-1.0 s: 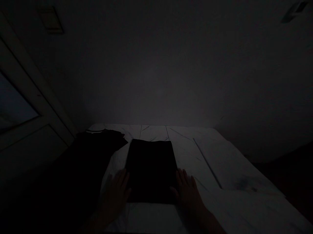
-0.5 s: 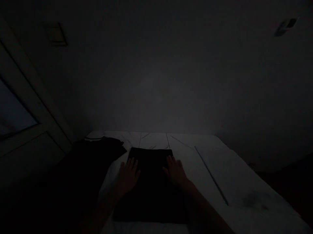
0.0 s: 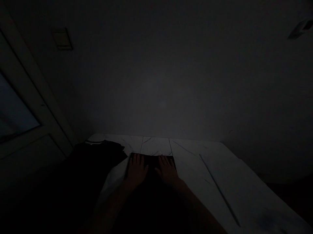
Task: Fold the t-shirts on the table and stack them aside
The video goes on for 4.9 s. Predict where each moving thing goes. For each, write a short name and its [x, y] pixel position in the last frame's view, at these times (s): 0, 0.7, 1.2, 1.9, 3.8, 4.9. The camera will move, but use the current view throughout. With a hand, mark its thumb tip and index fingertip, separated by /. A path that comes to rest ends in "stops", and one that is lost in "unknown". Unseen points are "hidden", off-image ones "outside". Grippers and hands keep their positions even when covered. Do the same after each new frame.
folded black t-shirt: [151, 192] [151, 192] [151, 192] [151, 192] [148, 192] [245, 186]
left hand: [146, 166]/[143, 157] [140, 163]/[136, 154] [144, 193]/[144, 178] [110, 218]/[112, 201] [138, 172]/[136, 167] [224, 174]/[217, 172]
right hand: [155, 168]/[158, 157] [160, 164]/[163, 155] [154, 189]/[156, 173] [184, 219]/[184, 200] [175, 176]/[173, 174] [276, 184]/[272, 187]

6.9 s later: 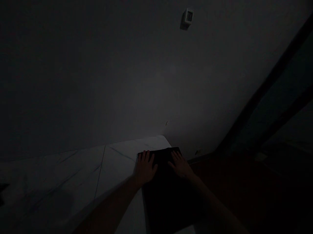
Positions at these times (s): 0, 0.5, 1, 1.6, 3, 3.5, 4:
plain black short-sleeved t-shirt: outside outside outside hidden hidden hidden [31, 229]
left hand: [156, 165]/[153, 155] outside/[124, 205] outside outside unknown

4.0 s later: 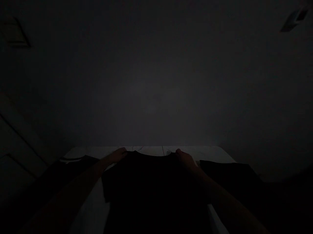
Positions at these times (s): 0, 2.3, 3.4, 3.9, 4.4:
plain black short-sleeved t-shirt: [156, 198] [150, 219] [146, 211] [146, 213] [146, 225]
left hand: [129, 154]/[127, 156] [107, 162]/[105, 160] outside unknown
right hand: [177, 155]/[176, 156] outside outside outside outside

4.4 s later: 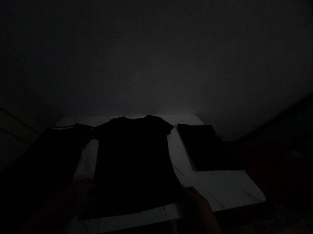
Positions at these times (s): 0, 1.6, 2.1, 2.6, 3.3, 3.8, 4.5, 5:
plain black short-sleeved t-shirt: [134, 164] [137, 157] [137, 157] [137, 157] [136, 153] [136, 149] [135, 148] [138, 150]
left hand: [95, 192]/[100, 184] [135, 163]/[139, 151] [127, 135]/[130, 130] [129, 128]/[129, 122] [105, 126]/[103, 126] [98, 122]/[99, 123] [98, 122]/[98, 123] [99, 128]/[99, 127]

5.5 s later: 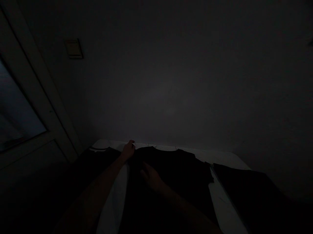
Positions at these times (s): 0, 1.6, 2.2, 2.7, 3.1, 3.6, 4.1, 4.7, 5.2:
plain black short-sleeved t-shirt: [167, 196] [176, 212] [175, 205] [175, 201] [175, 208] [175, 208] [175, 208] [179, 222] [180, 224]
left hand: [135, 147]/[137, 142] outside [150, 149]/[147, 147] [142, 147]/[144, 145] [148, 157]/[148, 151] [148, 161]/[148, 153] outside outside outside
right hand: [141, 169]/[142, 163] [162, 164]/[163, 154] outside outside/[129, 224] [148, 183]/[150, 170] [162, 198]/[163, 181] outside outside outside

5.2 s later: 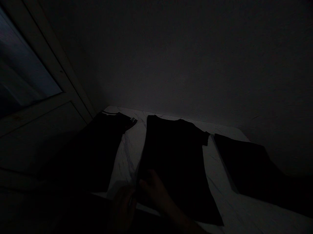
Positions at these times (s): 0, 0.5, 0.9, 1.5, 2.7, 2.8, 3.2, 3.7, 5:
left hand: [131, 198]/[135, 189] [134, 196]/[139, 186] [130, 193]/[133, 186] [128, 202]/[133, 195] [131, 200]/[136, 193] [131, 200]/[136, 194] [131, 201]/[136, 194] [129, 204]/[136, 196] [130, 196]/[137, 191]
right hand: [140, 180]/[143, 171] [142, 183]/[145, 170] [143, 185]/[143, 176] [142, 196]/[136, 192] [161, 167]/[157, 165] [158, 152]/[157, 153] [154, 141]/[154, 144] [157, 143]/[155, 140] [146, 206]/[144, 206]

